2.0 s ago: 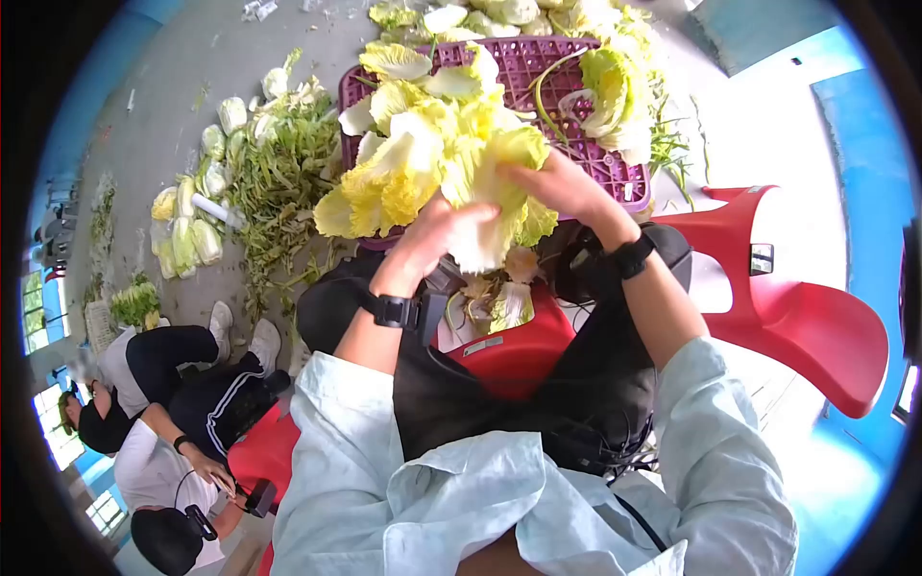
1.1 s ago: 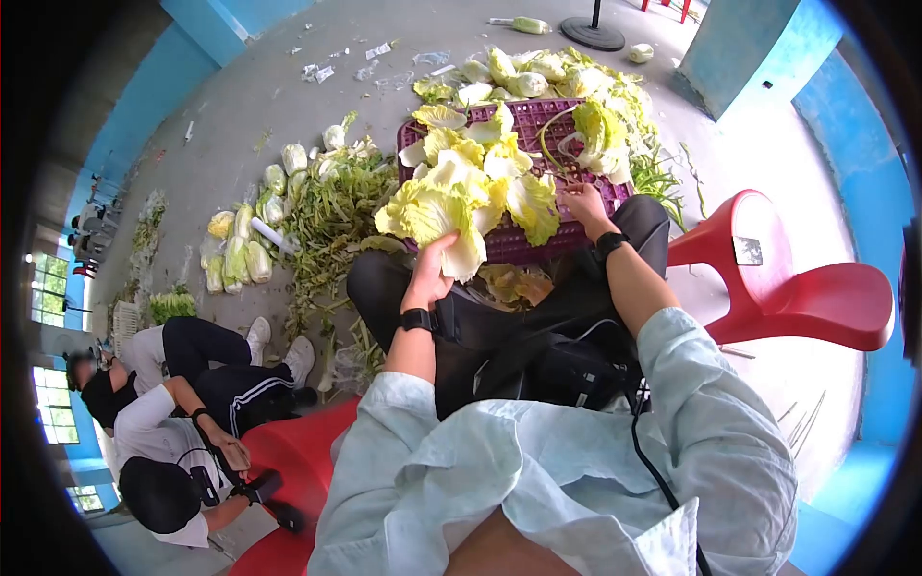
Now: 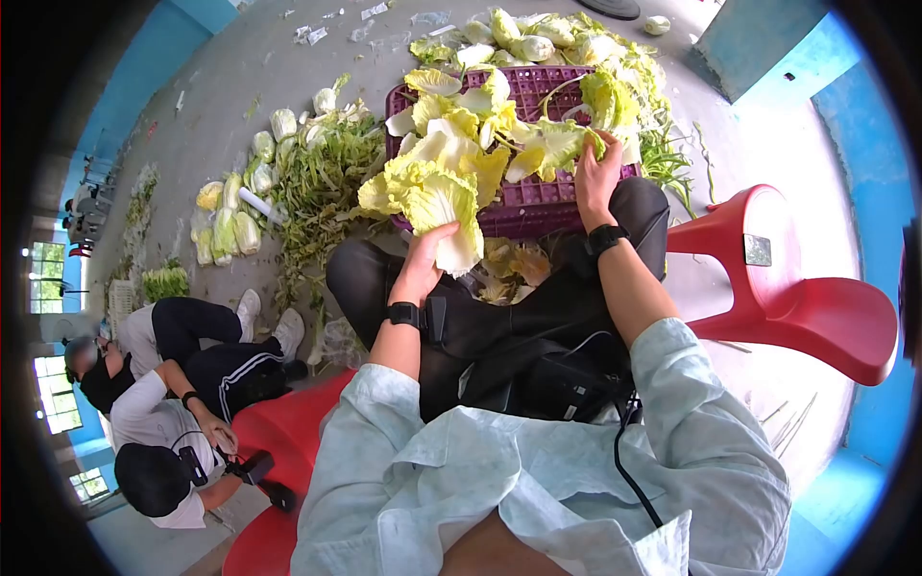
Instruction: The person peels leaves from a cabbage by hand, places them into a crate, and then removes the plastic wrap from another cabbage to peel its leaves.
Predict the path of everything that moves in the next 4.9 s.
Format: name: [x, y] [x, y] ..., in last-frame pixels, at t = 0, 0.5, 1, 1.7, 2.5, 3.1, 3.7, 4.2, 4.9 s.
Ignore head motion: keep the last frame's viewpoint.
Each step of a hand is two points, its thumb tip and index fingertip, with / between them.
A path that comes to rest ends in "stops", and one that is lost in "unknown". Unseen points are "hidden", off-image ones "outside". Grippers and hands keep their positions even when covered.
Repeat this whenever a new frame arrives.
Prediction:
stack of nested cabbage leaves: [444, 213] [448, 214] [462, 211] [474, 221] [482, 232] [443, 208] [444, 205] [437, 202] [425, 202]
green-edged cabbage leaf: [550, 148] [555, 158] [525, 192] [478, 195] [481, 216] [446, 205] [449, 204] [437, 195] [424, 193]
left hand: [454, 225]/[458, 217] [455, 224]/[459, 215] [460, 223]/[470, 217] [472, 232]/[481, 225] [483, 235]/[492, 231] [441, 210]/[451, 208] [440, 213]/[451, 209] [445, 215]/[454, 213] [429, 210]/[445, 209]
right hand: [587, 137]/[599, 133] [598, 140]/[613, 141] [538, 157]/[544, 138] [495, 183]/[505, 150] [483, 218]/[477, 197] [535, 181]/[542, 172] [509, 170]/[510, 169] [493, 194]/[485, 186] [515, 173]/[522, 155]

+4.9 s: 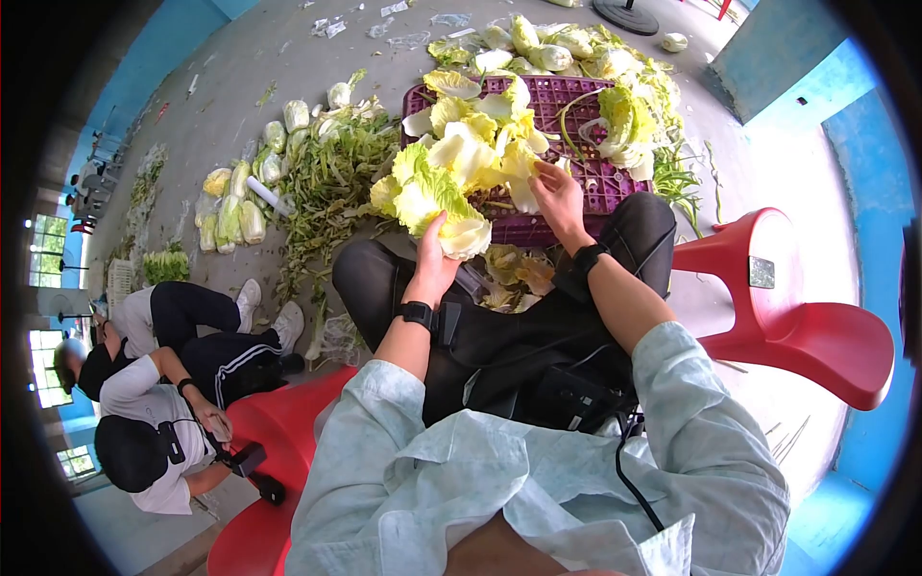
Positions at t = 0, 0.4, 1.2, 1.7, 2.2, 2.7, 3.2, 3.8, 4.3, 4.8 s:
stack of nested cabbage leaves: [439, 204] [444, 206] [466, 207] [454, 210] [427, 208] [418, 207] [441, 194] [465, 182] [464, 184] [486, 189]
narrow pale yellow cabbage leaf: [520, 174] [530, 164] [480, 212] [473, 214] hidden hidden hidden hidden hidden hidden
yellow and white cabbage leaf: [464, 156] [464, 156] [464, 156] [464, 156] [464, 156] [461, 154] [466, 146] [537, 128] [502, 189] [502, 186]
left hand: [443, 213]/[459, 213] [447, 214]/[460, 214] [458, 214]/[475, 211] [465, 224]/[475, 218] [443, 214]/[454, 208] [434, 214]/[446, 207] [462, 201]/[474, 193] [481, 197]/[491, 197] [470, 206]/[488, 199] [467, 195]/[499, 195]
right hand: [532, 182]/[539, 165] [546, 171]/[554, 158] [492, 218]/[493, 203] [498, 205]/[499, 186] [510, 215]/[510, 208] [473, 171]/[507, 153] [483, 159]/[496, 155] [555, 167]/[559, 148] [520, 200]/[532, 193] [511, 214]/[523, 215]

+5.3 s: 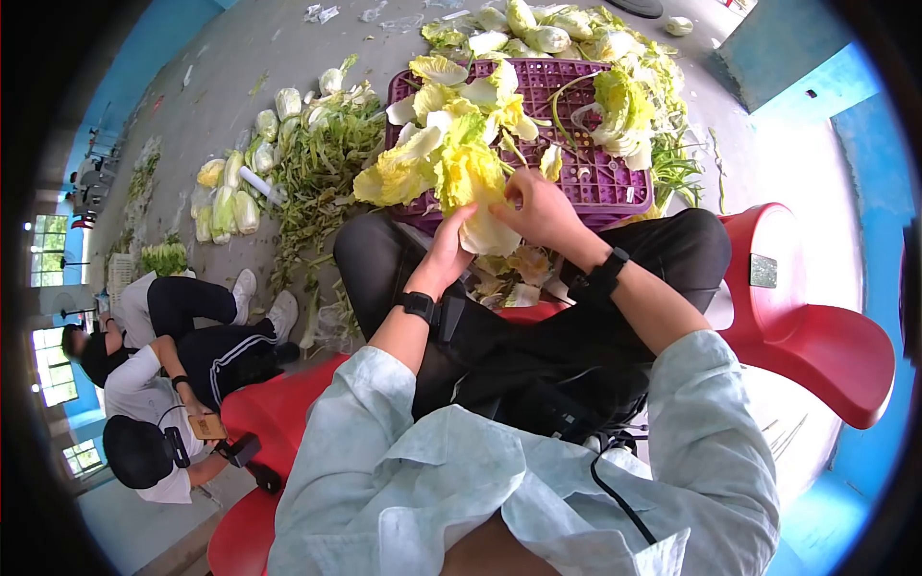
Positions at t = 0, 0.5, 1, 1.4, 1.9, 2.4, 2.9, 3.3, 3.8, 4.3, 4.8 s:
stack of nested cabbage leaves: [475, 187] [478, 191] [534, 140] [569, 123] [571, 124] [571, 127] [572, 126] [585, 117] [552, 124] [520, 122] [517, 138]
yellow and white cabbage leaf: [475, 194] [477, 197] [531, 136] [569, 117] [575, 120] [576, 123] [579, 123] [597, 113] [582, 129] hidden hidden
large yellow cabbage leaf with white rib: [395, 173] [395, 173] [395, 173] [406, 167] [405, 159] [399, 158] [358, 136] [435, 154] [459, 225] [559, 186] [547, 178]
left hand: [471, 203]/[488, 199] [478, 210]/[493, 209] [449, 145]/[468, 148] [387, 176]/[379, 181] [389, 174]/[385, 163] [395, 178]/[370, 157] [347, 168]/[332, 162] [394, 164]/[393, 144] [419, 186]/[432, 165] [514, 151]/[508, 109] [507, 130]/[472, 90]
right hand: [495, 210]/[510, 190] [480, 220]/[497, 185] [544, 147]/[523, 152] [577, 133]/[560, 128] [576, 130]/[560, 129] [575, 129]/[556, 132] [576, 131]/[558, 133] [584, 125]/[570, 127] [561, 144]/[550, 134] [542, 172]/[511, 163] [520, 204]/[500, 182]

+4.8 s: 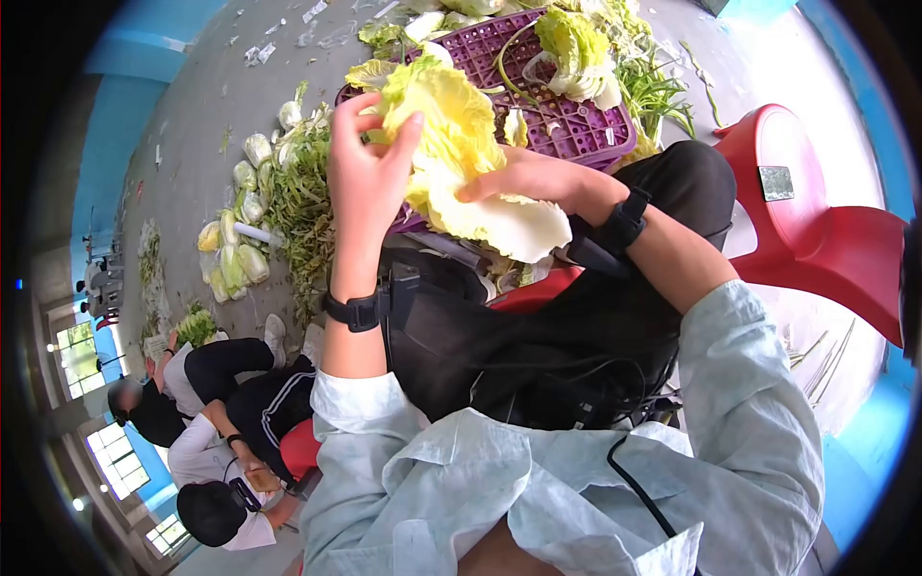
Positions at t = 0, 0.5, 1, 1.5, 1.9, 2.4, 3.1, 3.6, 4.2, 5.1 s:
stack of nested cabbage leaves: [439, 130] [419, 197] [418, 200] [395, 188] [478, 226] [471, 236] [493, 245] [515, 244] [524, 242] [596, 199]
large yellow cabbage leaf with white rib: [468, 170] [459, 232] [455, 239] [430, 244] [510, 264] [489, 276] [510, 278] [524, 269] [534, 267] [602, 224]
left hand: [425, 126]/[378, 98] [408, 216]/[447, 205] [407, 212]/[439, 199] [360, 219]/[424, 186] [448, 295]/[465, 229] [458, 275]/[484, 243] [487, 264]/[489, 233] [507, 275]/[485, 234] [533, 298]/[497, 237] [450, 255]/[445, 217]
right hand: [461, 200]/[443, 179] [469, 244]/[449, 210] [468, 242]/[456, 211] [458, 250]/[456, 218] [528, 255]/[506, 229] [517, 261]/[503, 234] [543, 265]/[556, 223] [552, 248]/[563, 235] [544, 242]/[565, 213] [603, 216]/[575, 208]

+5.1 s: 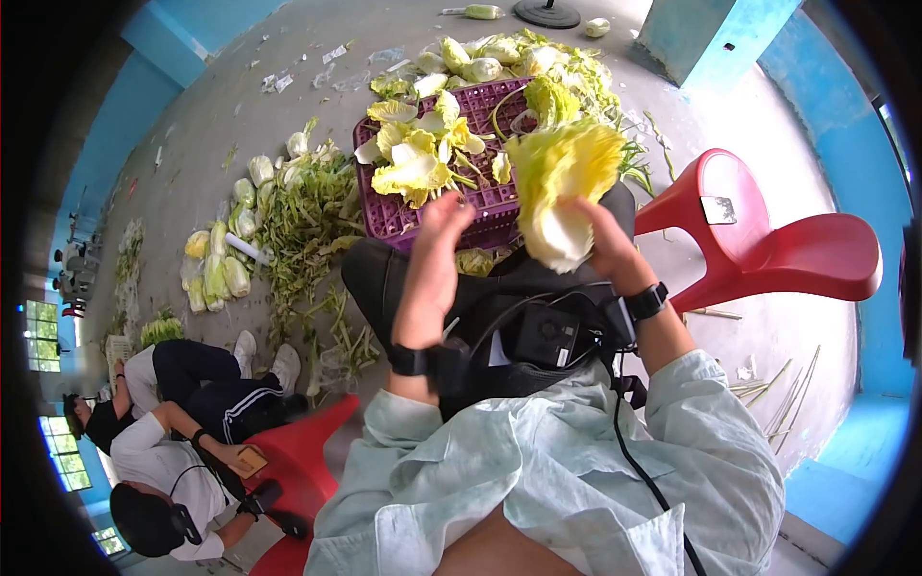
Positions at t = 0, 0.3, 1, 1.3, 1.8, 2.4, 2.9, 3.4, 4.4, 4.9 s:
stack of nested cabbage leaves: [563, 190] [581, 195] [571, 200] [571, 198] [576, 200] [582, 201] [581, 200] [581, 197] [572, 206] [571, 204]
frilly yellow cabbage leaf with white stem: [412, 168] [412, 168] [427, 154] [487, 147] [535, 171] [584, 198] [586, 213] [578, 216] [571, 221] [569, 220]
left hand: [463, 207]/[457, 193] [413, 181]/[416, 183] [416, 167]/[412, 170] [466, 157]/[455, 160] [476, 176]/[478, 170] [581, 183]/[581, 149] [576, 214]/[583, 199] [572, 219]/[569, 170] [427, 195]/[417, 188] [432, 200]/[417, 188]
right hand: [569, 199]/[549, 200] [583, 202]/[570, 201] [572, 211]/[563, 205] [573, 212]/[564, 205] [571, 210]/[561, 206] [573, 213]/[562, 199] [585, 216]/[567, 204] [578, 216]/[564, 207] [566, 220]/[559, 211] [566, 219]/[559, 211]

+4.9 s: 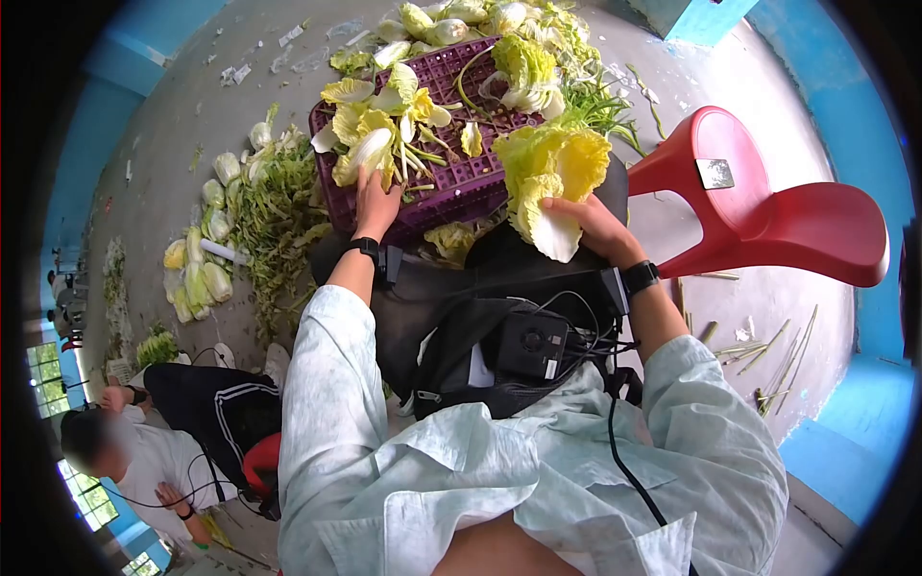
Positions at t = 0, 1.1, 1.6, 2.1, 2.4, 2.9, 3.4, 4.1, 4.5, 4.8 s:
broad pale yellow cabbage leaf: [370, 154] [405, 157] [454, 132] [391, 132] [509, 146] [538, 141] [577, 195] [582, 195] [579, 200] [574, 197]
left hand: [397, 185]/[379, 172] [382, 188]/[368, 187] [414, 175]/[417, 164] [407, 172]/[403, 162] [476, 191]/[480, 169] [501, 202]/[485, 155] [540, 230]/[529, 197] [538, 214]/[527, 203] [548, 204]/[498, 168] [540, 204]/[481, 171]
right hand: [545, 202]/[537, 190] [548, 203]/[539, 191] [547, 201]/[538, 192] [548, 200]/[538, 190] [550, 197]/[538, 187] [551, 194]/[539, 185] [560, 199]/[543, 183] [556, 199]/[539, 179] [564, 188]/[544, 173] [564, 192]/[544, 174]

